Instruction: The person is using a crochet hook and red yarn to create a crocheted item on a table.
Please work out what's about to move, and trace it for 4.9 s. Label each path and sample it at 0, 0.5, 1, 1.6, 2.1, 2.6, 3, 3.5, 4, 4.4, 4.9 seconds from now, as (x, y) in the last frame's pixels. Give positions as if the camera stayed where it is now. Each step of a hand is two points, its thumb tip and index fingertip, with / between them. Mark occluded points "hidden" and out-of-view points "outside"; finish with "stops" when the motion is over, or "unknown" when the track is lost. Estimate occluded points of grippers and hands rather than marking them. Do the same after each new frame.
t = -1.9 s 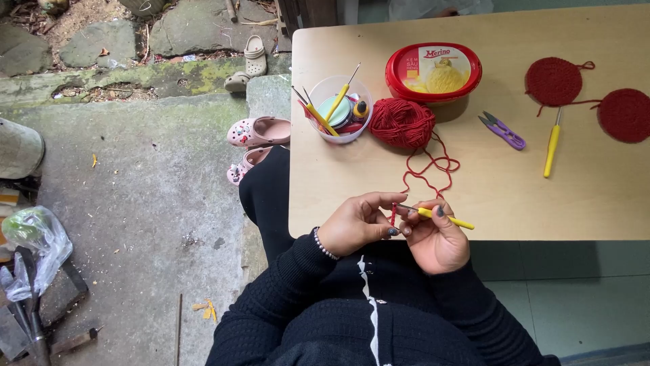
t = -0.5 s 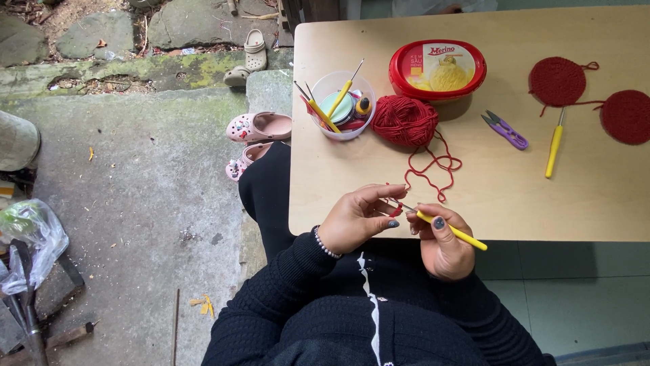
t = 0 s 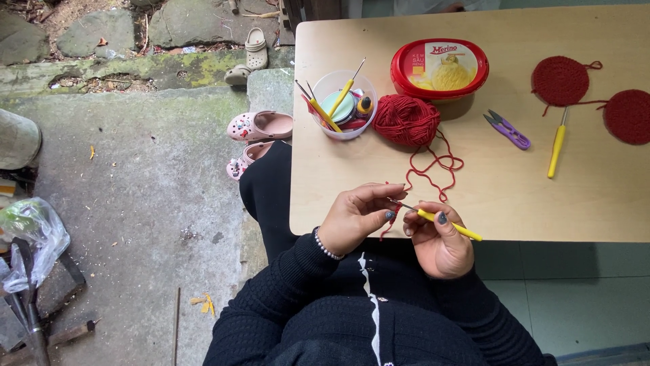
yellow-handled crochet hook: (437, 220) (434, 220) (433, 220) (433, 220) (436, 217) (451, 221) (462, 227) (464, 235) (461, 245) (435, 265) (429, 259)
small red crochet piece: (393, 211) (390, 209) (388, 210) (389, 211) (399, 213) (399, 223) (399, 228) (397, 230) (394, 230) hidden hidden
left hand: (396, 216)/(401, 187) (394, 209)/(400, 184) (392, 206)/(400, 184) (394, 210)/(401, 186) (401, 227)/(406, 191) (401, 234)/(410, 202) (396, 238)/(415, 210) (396, 238)/(417, 213) (394, 234)/(416, 212) (388, 222)/(411, 201) (383, 218)/(407, 193)
right hand: (439, 215)/(424, 204) (434, 216)/(419, 204) (434, 217)/(419, 205) (434, 217)/(419, 205) (445, 212)/(429, 204) (452, 218)/(433, 217) (453, 227)/(433, 223) (449, 233)/(429, 230) (438, 239)/(422, 236) (419, 250)/(406, 238) (411, 242)/(402, 233)

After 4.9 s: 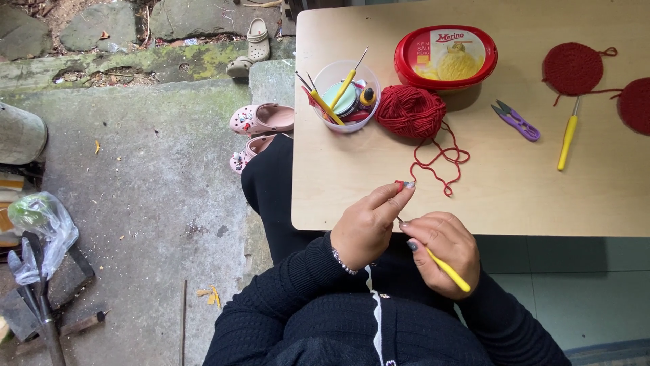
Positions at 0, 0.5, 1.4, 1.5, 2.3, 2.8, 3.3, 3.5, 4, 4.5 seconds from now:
yellow-handled crochet hook: (433, 255) (431, 255) (450, 241) (443, 250) (434, 258) (442, 260) (455, 257) (459, 255) (462, 251) (468, 245)
left hand: (386, 213)/(410, 188) (397, 209)/(423, 192) (404, 221)/(416, 180) (407, 224)/(416, 180) (412, 224)/(409, 178) (409, 226)/(410, 181) (408, 223)/(414, 181) (409, 222)/(416, 186) (406, 222)/(417, 185) (402, 218)/(415, 187)
right hand: (414, 238)/(405, 229) (410, 237)/(401, 225) (434, 228)/(420, 219) (426, 237)/(413, 225) (412, 243)/(417, 224) (415, 248)/(417, 235) (430, 252)/(430, 238) (436, 251)/(436, 238) (445, 246)/(440, 235) (451, 239)/(442, 233)

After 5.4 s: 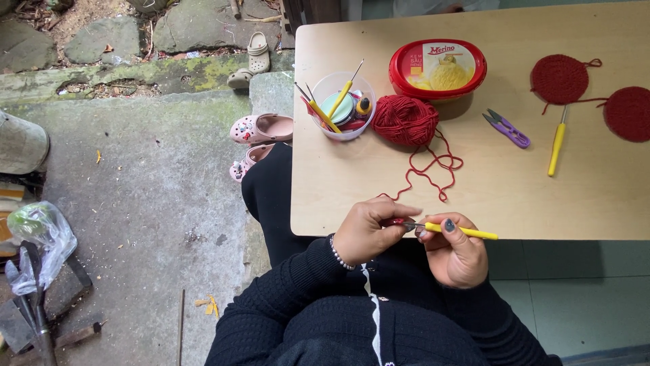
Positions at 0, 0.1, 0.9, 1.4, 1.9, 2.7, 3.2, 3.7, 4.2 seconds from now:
yellow-handled crochet hook: (450, 229) (449, 226) (448, 219) (443, 220) (451, 221) (454, 220) (450, 223) (464, 226) (455, 221)
small red crochet piece: (397, 221) (399, 216) (400, 205) (396, 208) (408, 211) (415, 211) (415, 214) (423, 223) (423, 213)
left hand: (411, 228)/(417, 212) (412, 226)/(415, 201) (404, 213)/(395, 173) (402, 212)/(393, 175) (414, 221)/(406, 184) (410, 221)/(414, 191) (419, 226)/(420, 184) (426, 243)/(435, 191) (422, 222)/(420, 180)
right hand: (446, 225)/(432, 219) (449, 220)/(436, 214) (450, 212)/(437, 204) (442, 212)/(428, 203) (450, 212)/(436, 204) (452, 212)/(439, 202) (447, 216)/(436, 205) (463, 218)/(447, 215) (463, 220)/(448, 209)

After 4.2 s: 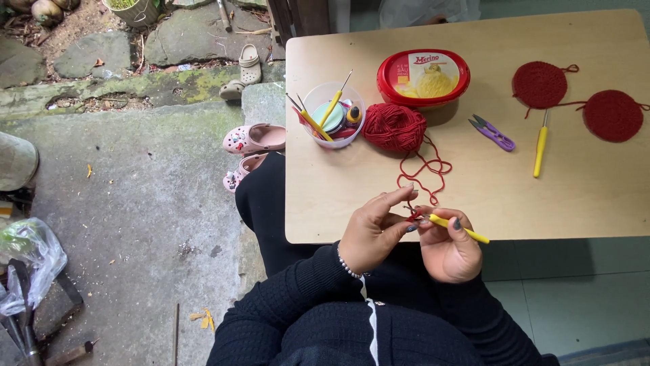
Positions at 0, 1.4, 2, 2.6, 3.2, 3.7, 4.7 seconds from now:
left hand: (414, 226)/(410, 184) (416, 233)/(419, 193) (411, 223)/(412, 194) (413, 223)/(414, 191) (409, 213)/(405, 186) stops

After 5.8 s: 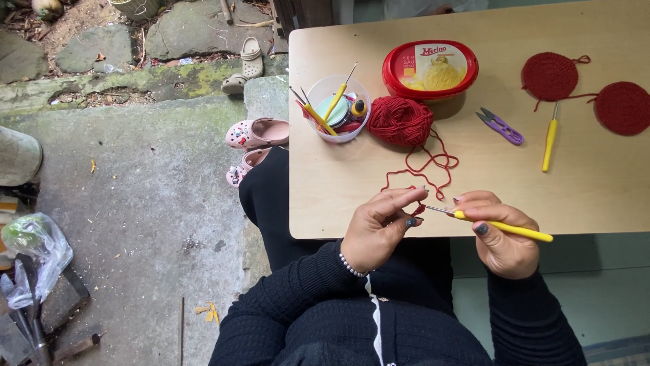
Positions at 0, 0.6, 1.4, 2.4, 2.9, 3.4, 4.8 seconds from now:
yellow-handled crochet hook: (484, 223) (496, 227) (459, 242) (475, 245) (466, 244) (470, 235) (459, 226)
left hand: (415, 219)/(423, 192) (413, 224)/(432, 200) (425, 229)/(423, 189) (417, 222)/(408, 178) (415, 222)/(408, 182) (419, 226)/(422, 200) (422, 225)/(425, 199)
right hand: (477, 224)/(467, 214) (485, 227)/(474, 219) (444, 241)/(447, 229) (466, 242)/(459, 232) (450, 239)/(447, 227) (461, 235)/(453, 222) (463, 228)/(454, 217)

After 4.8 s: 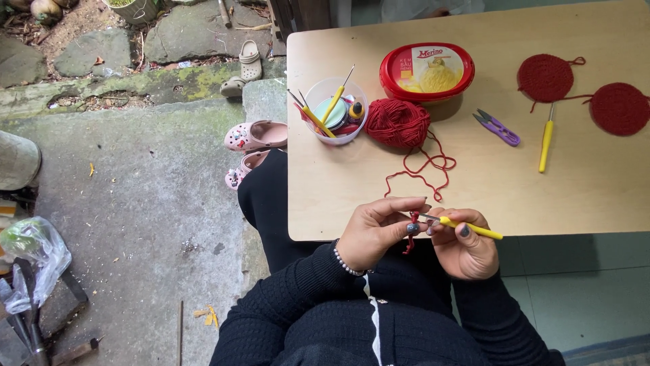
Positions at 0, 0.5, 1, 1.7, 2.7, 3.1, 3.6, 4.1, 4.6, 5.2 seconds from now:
yellow-handled crochet hook: (457, 226) (461, 236) (464, 233) (460, 231) (459, 238) (457, 239) (459, 218) (459, 226) (453, 224) (446, 227)
small red crochet piece: (414, 218) (426, 218) (430, 220) (428, 223) (424, 218) (436, 213) (432, 217) (422, 216) (419, 214) (415, 215)
left hand: (420, 226)/(423, 200) (426, 227)/(429, 201) (427, 235)/(420, 185) (428, 238)/(423, 182) (428, 231)/(421, 181) (434, 227)/(427, 179) (424, 234)/(422, 190) (419, 229)/(419, 188) (415, 224)/(411, 185) (417, 222)/(412, 183)
right hand: (461, 228)/(451, 217) (451, 238)/(451, 225) (459, 233)/(459, 223) (458, 235)/(456, 223) (461, 241)/(449, 223) (452, 239)/(450, 218) (474, 218)/(458, 202) (458, 226)/(451, 213) (450, 222)/(443, 207) (443, 225)/(435, 210)

